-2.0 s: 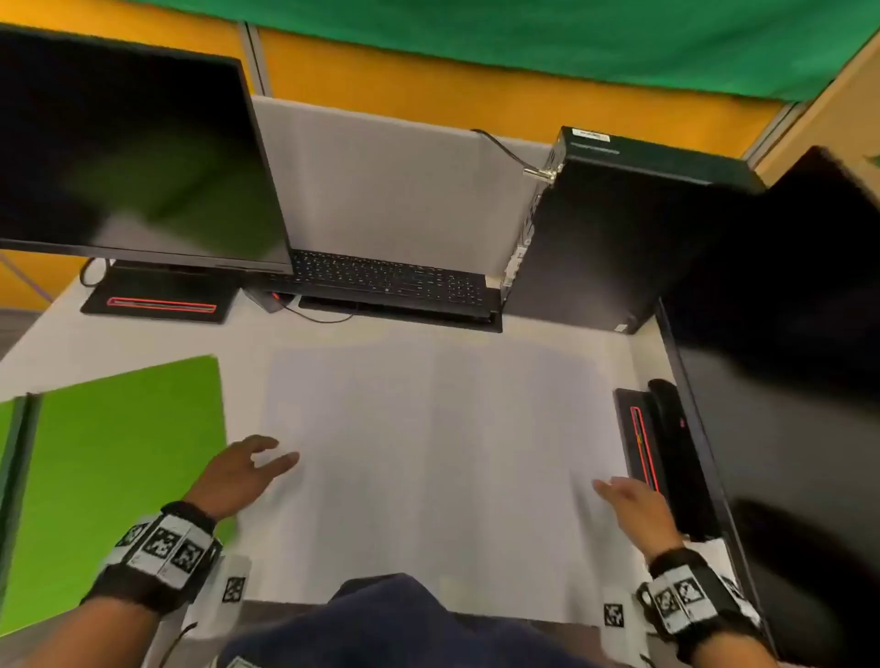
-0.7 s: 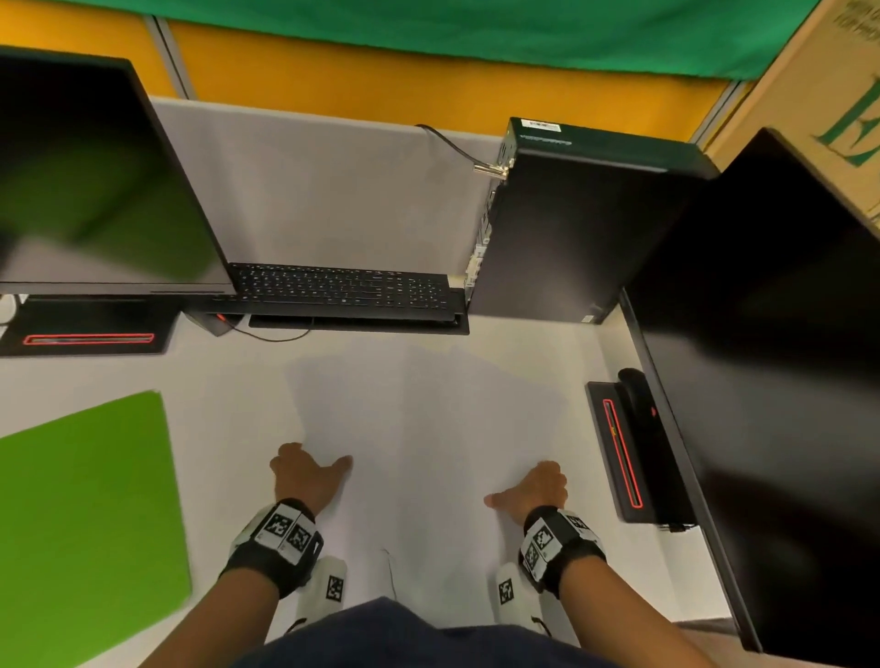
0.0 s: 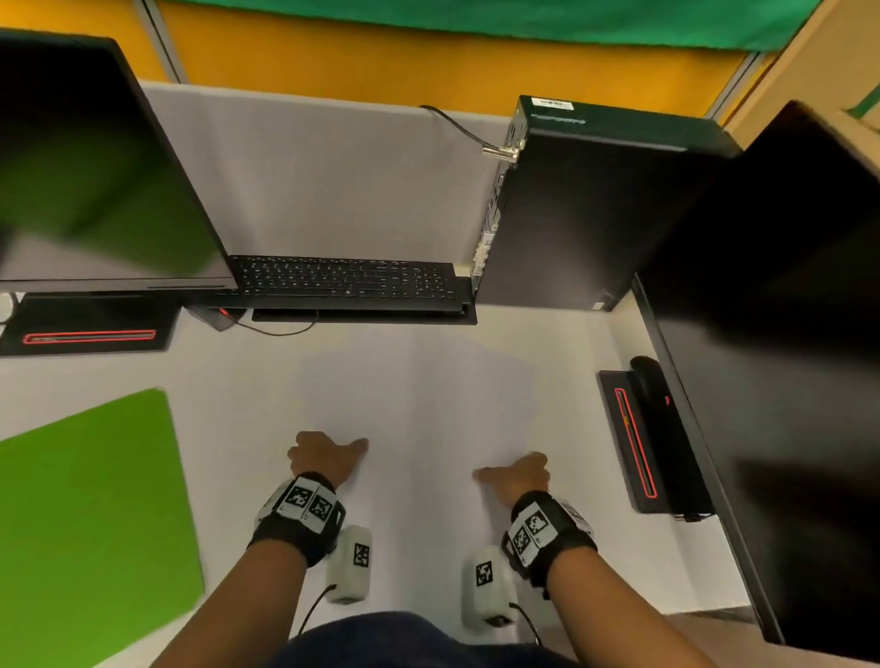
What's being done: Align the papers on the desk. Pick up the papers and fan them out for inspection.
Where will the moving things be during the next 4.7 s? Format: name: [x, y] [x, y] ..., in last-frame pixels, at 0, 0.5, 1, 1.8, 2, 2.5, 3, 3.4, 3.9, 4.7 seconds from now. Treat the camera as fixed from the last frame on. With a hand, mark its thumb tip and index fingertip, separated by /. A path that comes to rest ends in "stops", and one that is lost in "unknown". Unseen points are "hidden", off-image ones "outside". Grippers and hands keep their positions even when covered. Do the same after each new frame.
stack of white papers: [417, 441] [422, 433] [417, 441] [415, 424] [413, 432] [419, 385] [398, 397] [418, 240] [426, 318] [409, 374]
left hand: [367, 442]/[304, 442] [397, 424]/[332, 433] [377, 469]/[318, 461] [382, 464]/[368, 461] [387, 461]/[371, 453] [356, 444]/[364, 420] [353, 455]/[359, 429] [349, 371]/[349, 377] [378, 399]/[352, 420] [366, 404]/[355, 366]
right hand: [474, 477]/[534, 464] [472, 452]/[503, 455] [455, 453]/[470, 458] [459, 456]/[479, 459] [460, 461]/[479, 453] [479, 438]/[489, 425] [458, 436]/[462, 422] [509, 377]/[544, 413] [491, 401]/[552, 436] [522, 409]/[506, 402]

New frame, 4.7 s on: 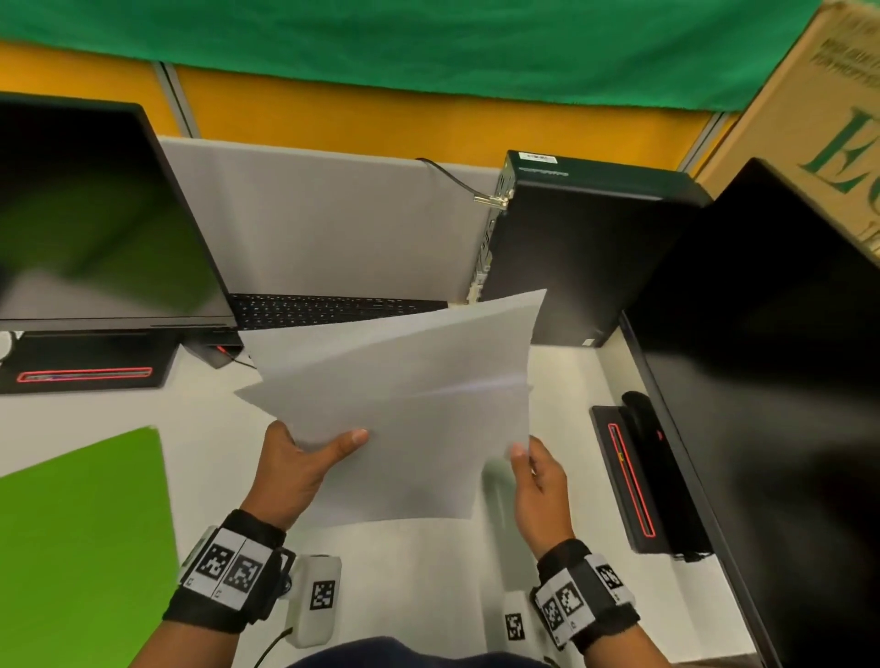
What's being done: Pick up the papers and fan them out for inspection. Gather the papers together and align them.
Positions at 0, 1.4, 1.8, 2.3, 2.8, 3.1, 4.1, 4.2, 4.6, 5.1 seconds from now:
stack of white papers: [406, 410] [412, 440] [402, 438] [466, 438] [418, 436] [434, 406] [433, 414] [431, 416] [354, 401] outside
left hand: [364, 442]/[353, 404] [373, 444]/[365, 404] [363, 448]/[361, 404] [473, 412]/[461, 307] [348, 426]/[290, 314] [381, 390]/[373, 374] [373, 420]/[369, 400] [374, 435]/[371, 413] [332, 430]/[329, 400] outside
right hand: [517, 445]/[502, 438] [473, 450]/[497, 410] [466, 452]/[493, 410] [470, 444]/[470, 424] [483, 435]/[480, 428] [492, 419]/[504, 387] [480, 438]/[500, 399] [478, 445]/[498, 406] [450, 435]/[454, 401] [168, 492]/[162, 470]

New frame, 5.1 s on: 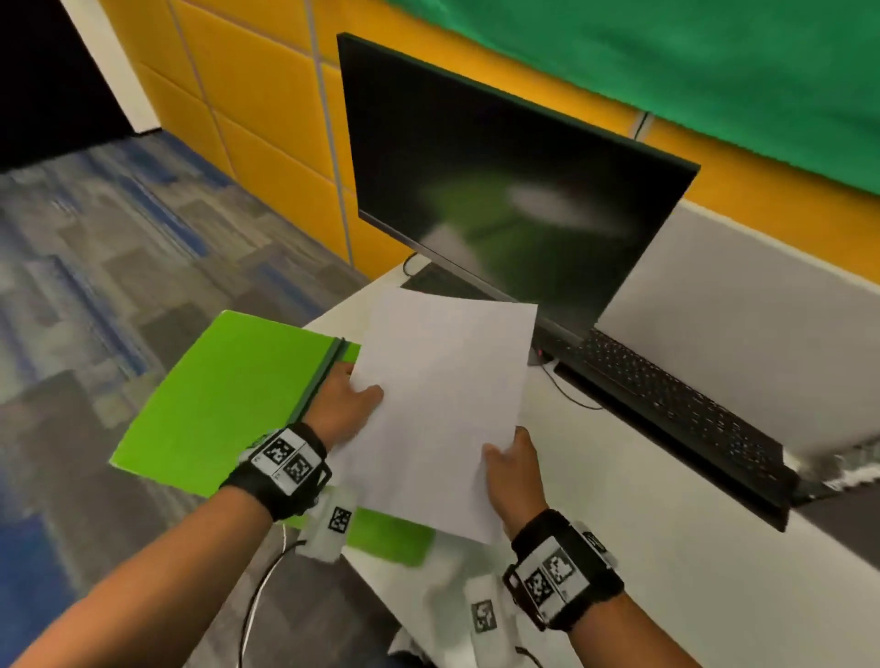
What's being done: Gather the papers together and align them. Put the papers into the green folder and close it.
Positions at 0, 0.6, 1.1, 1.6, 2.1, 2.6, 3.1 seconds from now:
stack of white papers: [437, 406] [343, 425] [335, 418] [336, 419] [379, 426] hidden hidden
green folder: [261, 406] [296, 430] [296, 431] [297, 429] [353, 414] [384, 446] [368, 446]
left hand: [378, 389]/[377, 379] [189, 397]/[140, 393] [185, 412]/[138, 394] [164, 390]/[129, 391] [323, 417]/[360, 427] [335, 449]/[316, 422] [266, 470]/[267, 466]
right hand: [490, 451]/[489, 429] [424, 479]/[446, 465] [409, 475]/[426, 463] [416, 466]/[440, 456] [456, 470]/[440, 470] [445, 474]/[470, 473] [421, 480]/[415, 487]

